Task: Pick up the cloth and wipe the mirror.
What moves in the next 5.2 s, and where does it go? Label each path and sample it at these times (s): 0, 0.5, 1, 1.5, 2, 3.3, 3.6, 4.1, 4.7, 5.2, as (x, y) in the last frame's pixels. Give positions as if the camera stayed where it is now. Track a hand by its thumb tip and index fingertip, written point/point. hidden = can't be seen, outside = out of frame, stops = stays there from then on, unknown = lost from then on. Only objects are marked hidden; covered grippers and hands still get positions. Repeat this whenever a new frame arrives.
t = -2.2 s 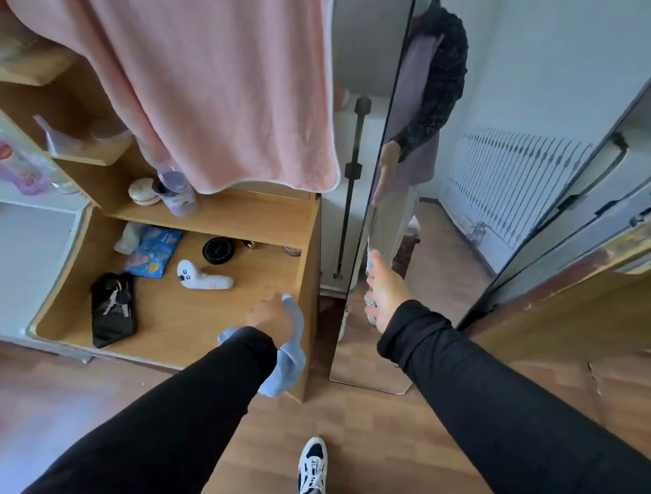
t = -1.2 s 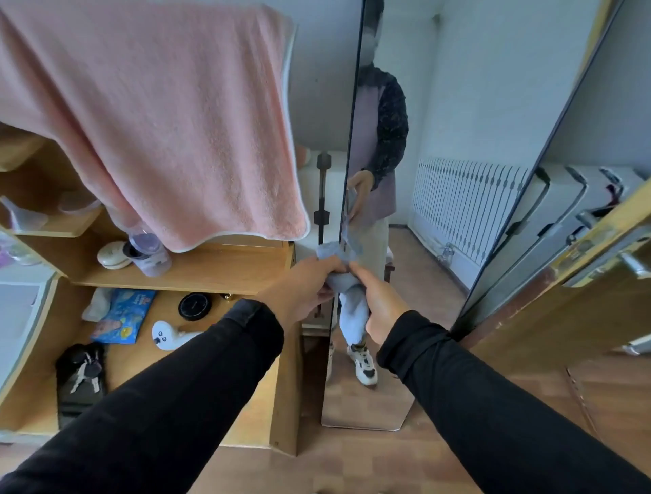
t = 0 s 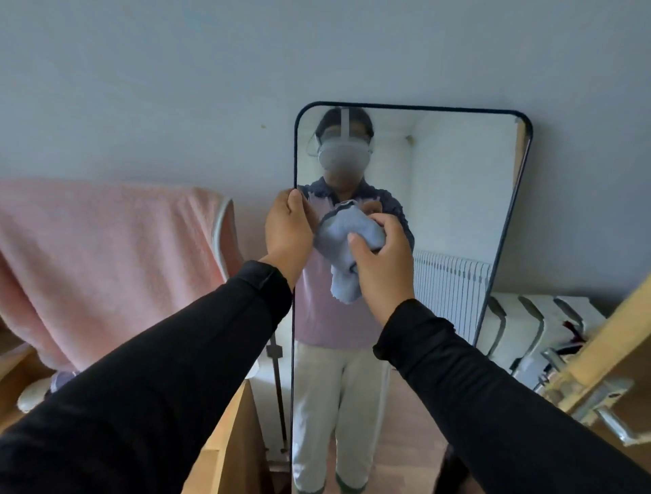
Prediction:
light blue cloth: (344, 242) (340, 168) (315, 166) (312, 134) (343, 122) (425, 130) (476, 130) (470, 136) (397, 188) (375, 203)
left hand: (291, 192)/(308, 206) (291, 165)/(306, 188) (290, 163)/(306, 195) (289, 166)/(303, 196) (288, 167)/(297, 198) (291, 168)/(310, 205) (290, 167)/(309, 201) (291, 170)/(310, 202) (292, 169)/(300, 203) (292, 168)/(297, 203)
right hand: (355, 235)/(362, 220) (357, 173)/(352, 148) (331, 182)/(321, 153) (338, 145)/(323, 131) (369, 149)/(362, 113) (428, 171)/(434, 126) (459, 164)/(484, 129) (450, 169)/(475, 130) (404, 222)/(404, 182) (389, 236)/(387, 198)

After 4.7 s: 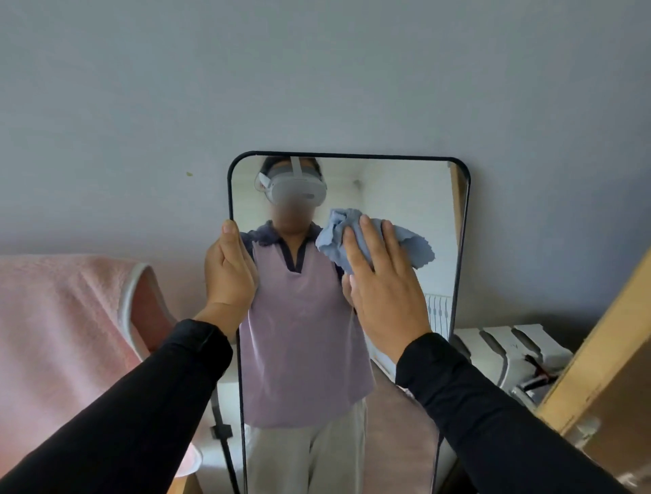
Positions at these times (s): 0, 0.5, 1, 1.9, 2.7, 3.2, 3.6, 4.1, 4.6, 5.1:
light blue cloth: (348, 236) (325, 253) (285, 271) (282, 261) (300, 299) (339, 281) (325, 289) (365, 302) (373, 324) (388, 324)
left hand: (227, 222)/(239, 262) (228, 221)/(236, 260) (228, 227)/(241, 266) (226, 228)/(250, 260) (227, 232)/(239, 282) (225, 236)/(239, 276) (224, 238)/(235, 273) (228, 254)/(252, 283) (231, 304)/(240, 334) (233, 322)/(239, 352)
right hand: (358, 272)/(355, 230) (345, 288)/(338, 247) (317, 300)/(291, 261) (309, 295)/(289, 252) (331, 322)/(305, 288) (368, 310)/(357, 271) (348, 323)/(335, 282) (376, 340)/(373, 295) (395, 355)/(380, 313) (392, 368)/(398, 320)

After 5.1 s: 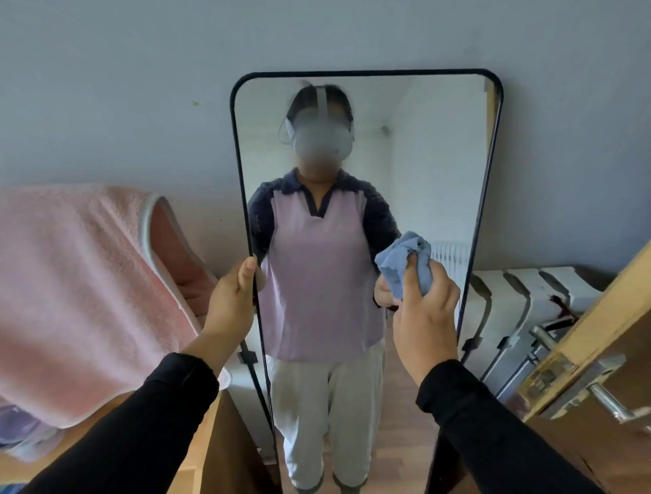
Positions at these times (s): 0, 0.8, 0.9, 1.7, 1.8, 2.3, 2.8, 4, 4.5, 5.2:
light blue cloth: (404, 262) (341, 268) (336, 246) (274, 299) (275, 300) (320, 284) (366, 269) (384, 310) (408, 290) (404, 295)
left hand: (249, 256)/(258, 286) (253, 259)/(265, 287) (253, 259)/(264, 286) (253, 259)/(265, 284) (252, 260)/(260, 287) (252, 261)/(261, 290) (259, 280)/(262, 304) stops
right hand: (407, 304)/(415, 257) (340, 275)/(340, 258) (339, 258)/(335, 238) (277, 344)/(263, 299) (301, 331)/(282, 294) (347, 327)/(330, 285) (381, 303)/(377, 268) (381, 333)/(390, 316) (409, 318)/(415, 292) (409, 336)/(411, 298)

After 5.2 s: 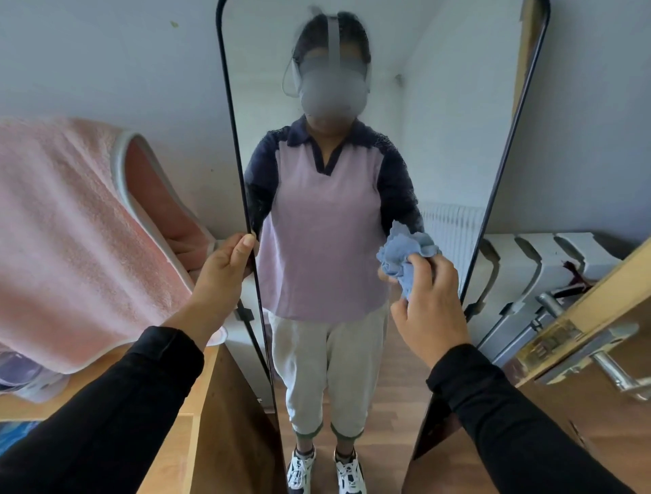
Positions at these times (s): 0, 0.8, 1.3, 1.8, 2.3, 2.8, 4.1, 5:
light blue cloth: (406, 256) (380, 231) (271, 276) (294, 309) (320, 300) (409, 281) (420, 333) (382, 264)
left hand: (252, 238)/(259, 260) (252, 243)/(264, 247) (251, 246)/(262, 260) (251, 243)/(266, 247) (252, 244)/(267, 254) (254, 244)/(270, 253) stops
right hand: (409, 298)/(413, 259) (383, 256)/(392, 227) (280, 308)/(274, 282) (316, 331)/(306, 310) (315, 318)/(305, 309) (415, 311)/(424, 287) (435, 335)/(442, 314) (399, 286)/(404, 256)

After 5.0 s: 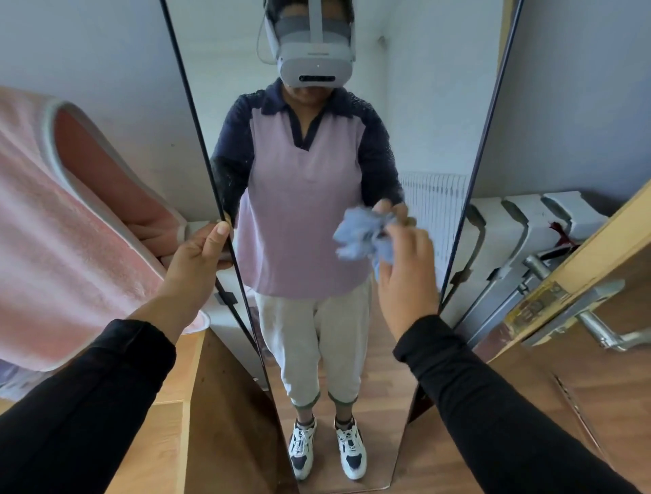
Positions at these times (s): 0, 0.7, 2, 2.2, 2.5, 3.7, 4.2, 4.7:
light blue cloth: (364, 236) (331, 274) (272, 326) (316, 309) (357, 313) (375, 286) (410, 308) (402, 324)
left hand: (227, 222)/(249, 235) (224, 225)/(245, 228) (226, 226)/(243, 233) (225, 227)/(242, 232) (226, 232)/(243, 238) (246, 302)/(256, 300) stops
right hand: (383, 258)/(387, 227) (344, 304)/(346, 271) (270, 337)/(265, 334) (324, 310)/(317, 298) (371, 307)/(383, 298) (375, 319)/(383, 279) (423, 320)/(421, 304) (414, 339)/(414, 313)

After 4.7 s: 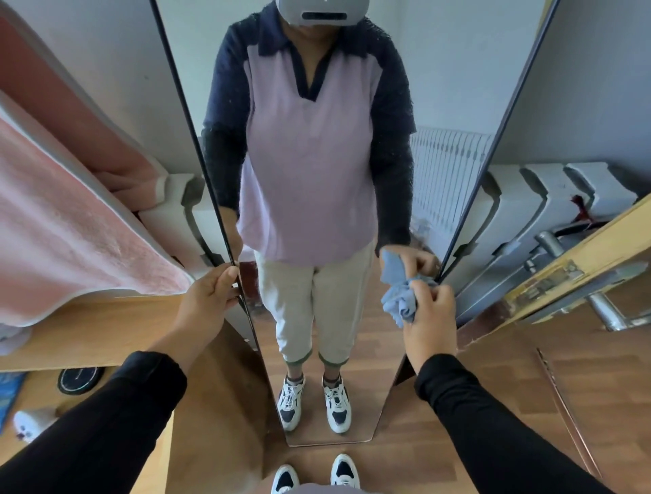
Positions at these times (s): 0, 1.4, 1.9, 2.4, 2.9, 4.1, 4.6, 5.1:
light blue cloth: (399, 295) (277, 280) (293, 304) (243, 316) (340, 307) (371, 298) (377, 306) (315, 316)
left hand: (236, 269)/(247, 267) (235, 265)/(247, 267) (235, 265)/(249, 265) (232, 267)/(245, 279) (235, 266)/(245, 269) (232, 267)/(246, 264) (244, 301)/(254, 295) (243, 302)/(257, 299)
right hand: (410, 311)/(412, 285) (289, 298)/(288, 269) (306, 318)/(301, 292) (250, 323)/(243, 303) (354, 315)/(364, 302) (385, 314)/(394, 293) (395, 317)/(398, 300) (317, 328)/(330, 307)

